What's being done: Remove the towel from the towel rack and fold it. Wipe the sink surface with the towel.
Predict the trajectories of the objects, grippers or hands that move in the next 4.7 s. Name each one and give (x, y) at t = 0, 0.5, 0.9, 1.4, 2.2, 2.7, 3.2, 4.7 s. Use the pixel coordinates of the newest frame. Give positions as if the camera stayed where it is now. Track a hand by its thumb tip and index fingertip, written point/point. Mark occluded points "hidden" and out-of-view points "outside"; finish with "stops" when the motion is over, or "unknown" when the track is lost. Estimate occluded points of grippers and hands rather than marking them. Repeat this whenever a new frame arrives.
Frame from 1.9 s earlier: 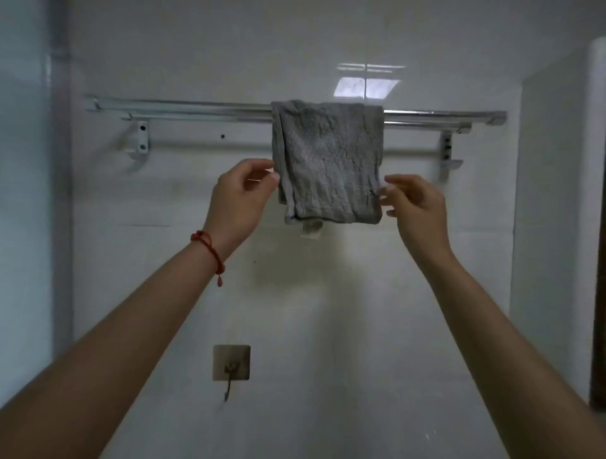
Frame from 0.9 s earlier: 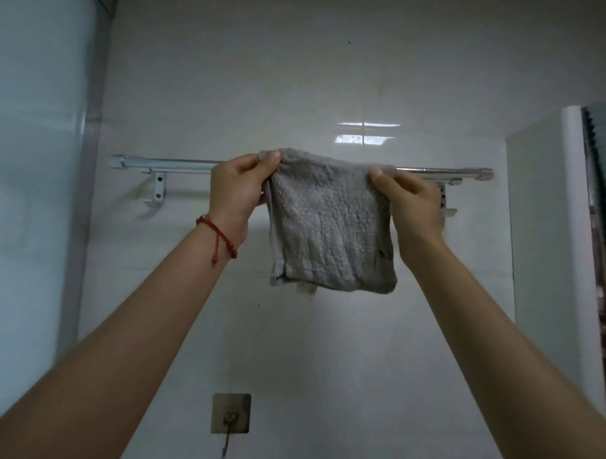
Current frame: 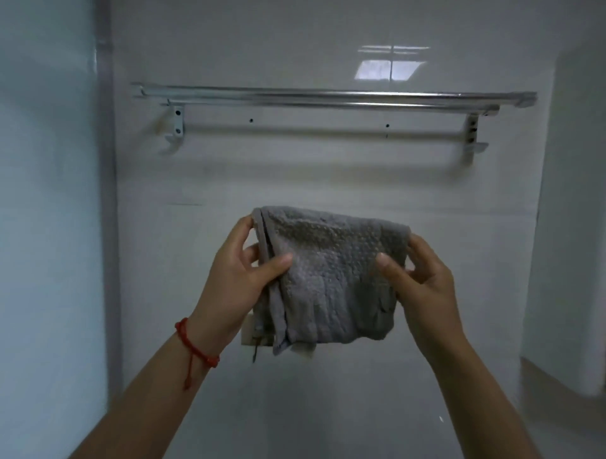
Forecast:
gray towel: (329, 277) (321, 364) (315, 373) (327, 394) (319, 411) (317, 415) (347, 452) hidden
left hand: (294, 252)/(286, 214) (279, 308)/(254, 295) (292, 373)/(294, 336) (317, 390)/(314, 364) (316, 400)/(322, 391) (300, 390)/(323, 399) (332, 414)/(346, 410) unknown
right hand: (374, 256)/(377, 236) (353, 313)/(367, 294) (333, 366)/(331, 331) (335, 351)/(337, 327) (334, 379)/(318, 397) (335, 401)/(330, 384) (365, 431)/(352, 410) unknown

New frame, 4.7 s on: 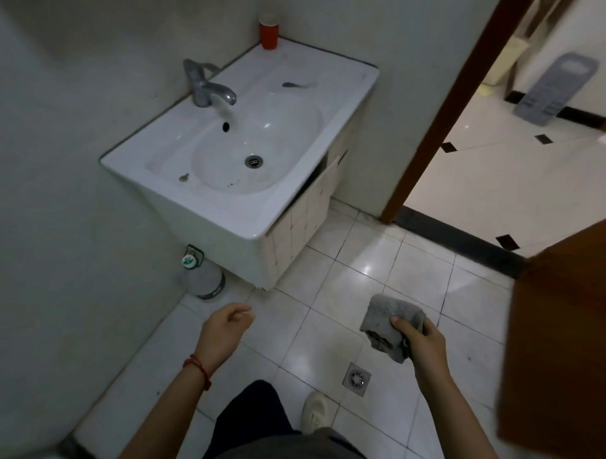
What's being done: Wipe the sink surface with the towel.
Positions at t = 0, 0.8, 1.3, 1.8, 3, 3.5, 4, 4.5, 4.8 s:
gray towel: (390, 326) (300, 157) (231, 139) (178, 169) (219, 193) (218, 194) (224, 174) (218, 183) (228, 189)
left hand: (252, 315)/(253, 312) (233, 208)/(219, 203) (229, 185)/(219, 208) (235, 196)/(214, 209) (232, 197)/(213, 205) (235, 202)/(216, 209) (234, 192)/(211, 206) (222, 187)/(200, 197) (222, 187)/(199, 197)
right hand: (391, 319)/(397, 307) (300, 153)/(300, 146) (226, 134)/(224, 130) (200, 179)/(179, 174) (231, 188)/(216, 192) (236, 192)/(219, 194) (233, 179)/(218, 172) (222, 187)/(212, 183) (237, 193)/(223, 190)

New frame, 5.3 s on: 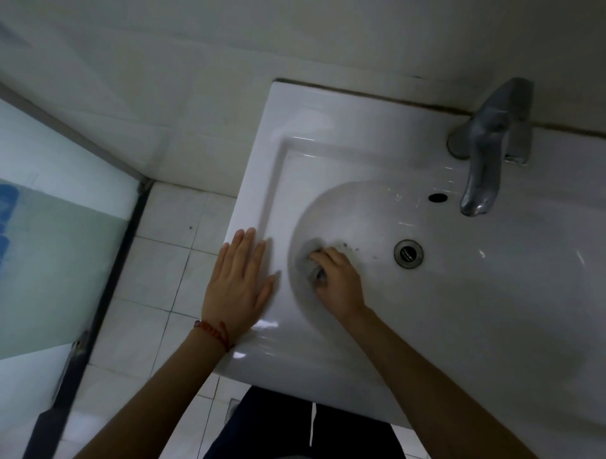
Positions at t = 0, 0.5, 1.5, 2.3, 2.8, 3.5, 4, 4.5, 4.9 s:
gray towel: (312, 261) (343, 247) (366, 252) (370, 234) (362, 287) outside outside outside outside
left hand: (275, 267)/(258, 239) (313, 284)/(297, 250) (308, 288)/(300, 253) (306, 294)/(301, 255) (321, 298)/(310, 278) (528, 386)/(476, 366) outside/(572, 396) outside/(605, 358) outside/(577, 364)
right hand: (321, 280)/(310, 259) (351, 264)/(345, 247) (367, 268)/(367, 248) (375, 250)/(375, 231) (366, 294)/(366, 275) outside outside outside outside

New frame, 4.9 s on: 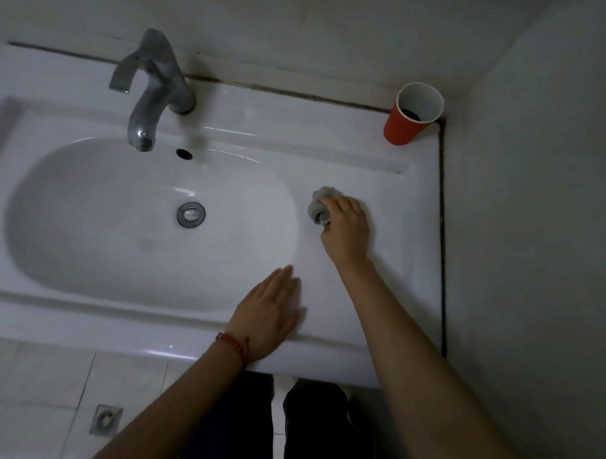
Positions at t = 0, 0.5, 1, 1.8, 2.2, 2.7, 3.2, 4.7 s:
gray towel: (323, 204) (311, 208) (301, 206) (348, 214) (362, 179) (388, 177) (381, 176) (357, 170)
right hand: (331, 230)/(323, 207) (323, 226)/(312, 208) (315, 227)/(304, 205) (356, 232)/(350, 213) (366, 212)/(362, 193) (393, 189)/(399, 185) (374, 208)/(380, 191) (367, 174)/(361, 165)

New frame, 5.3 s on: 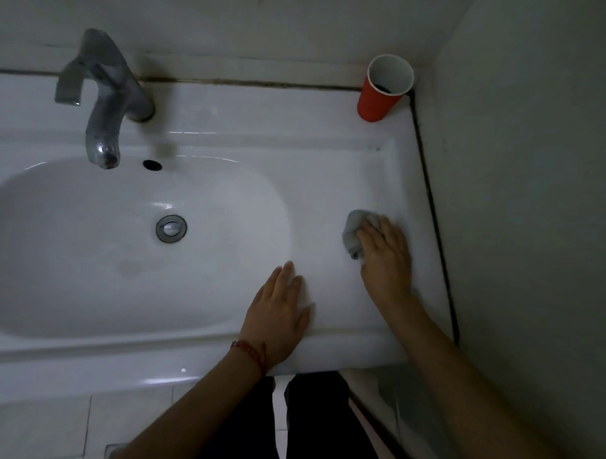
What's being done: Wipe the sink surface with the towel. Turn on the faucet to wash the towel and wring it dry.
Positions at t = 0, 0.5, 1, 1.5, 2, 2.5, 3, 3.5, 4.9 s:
gray towel: (360, 232) (334, 263) (326, 275) (292, 303) (164, 265) (132, 229) (136, 211) (144, 214) (123, 213)
chrome faucet lever: (75, 69) (75, 69) (75, 69) (75, 69) (75, 69) (82, 71) (85, 64) (93, 59) (119, 74)
left hand: (310, 302)/(293, 290) (308, 309)/(293, 289) (308, 305)/(299, 270) (224, 351)/(219, 324) (48, 273)/(60, 257) (70, 85)/(70, 108) (82, 83)/(66, 89) (77, 64)/(67, 72) (97, 182)/(95, 188)
right hand: (368, 252)/(362, 234) (351, 281)/(334, 259) (336, 311)/(328, 277) (302, 319)/(288, 292) (163, 273)/(164, 253) (126, 233)/(136, 215) (133, 215)/(141, 198) (136, 217)/(146, 201) (131, 211)/(142, 209)

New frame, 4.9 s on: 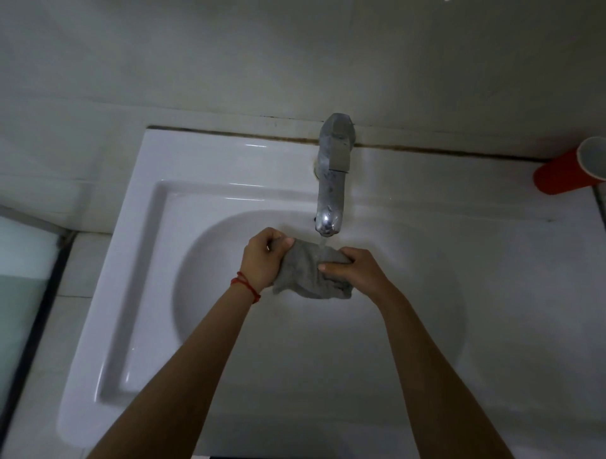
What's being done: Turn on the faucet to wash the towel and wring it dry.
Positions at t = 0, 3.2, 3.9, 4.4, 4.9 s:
gray towel: (311, 270) (326, 276) (328, 280) (317, 259) (324, 253)
left hand: (287, 237)/(286, 243) (313, 252)/(329, 259) (317, 264)/(322, 248) (307, 277)/(323, 236) (286, 235)/(296, 236)
right hand: (319, 269)/(330, 268) (349, 218)/(348, 241) (333, 271)/(332, 287) (335, 248)/(317, 246) (367, 230)/(358, 236)

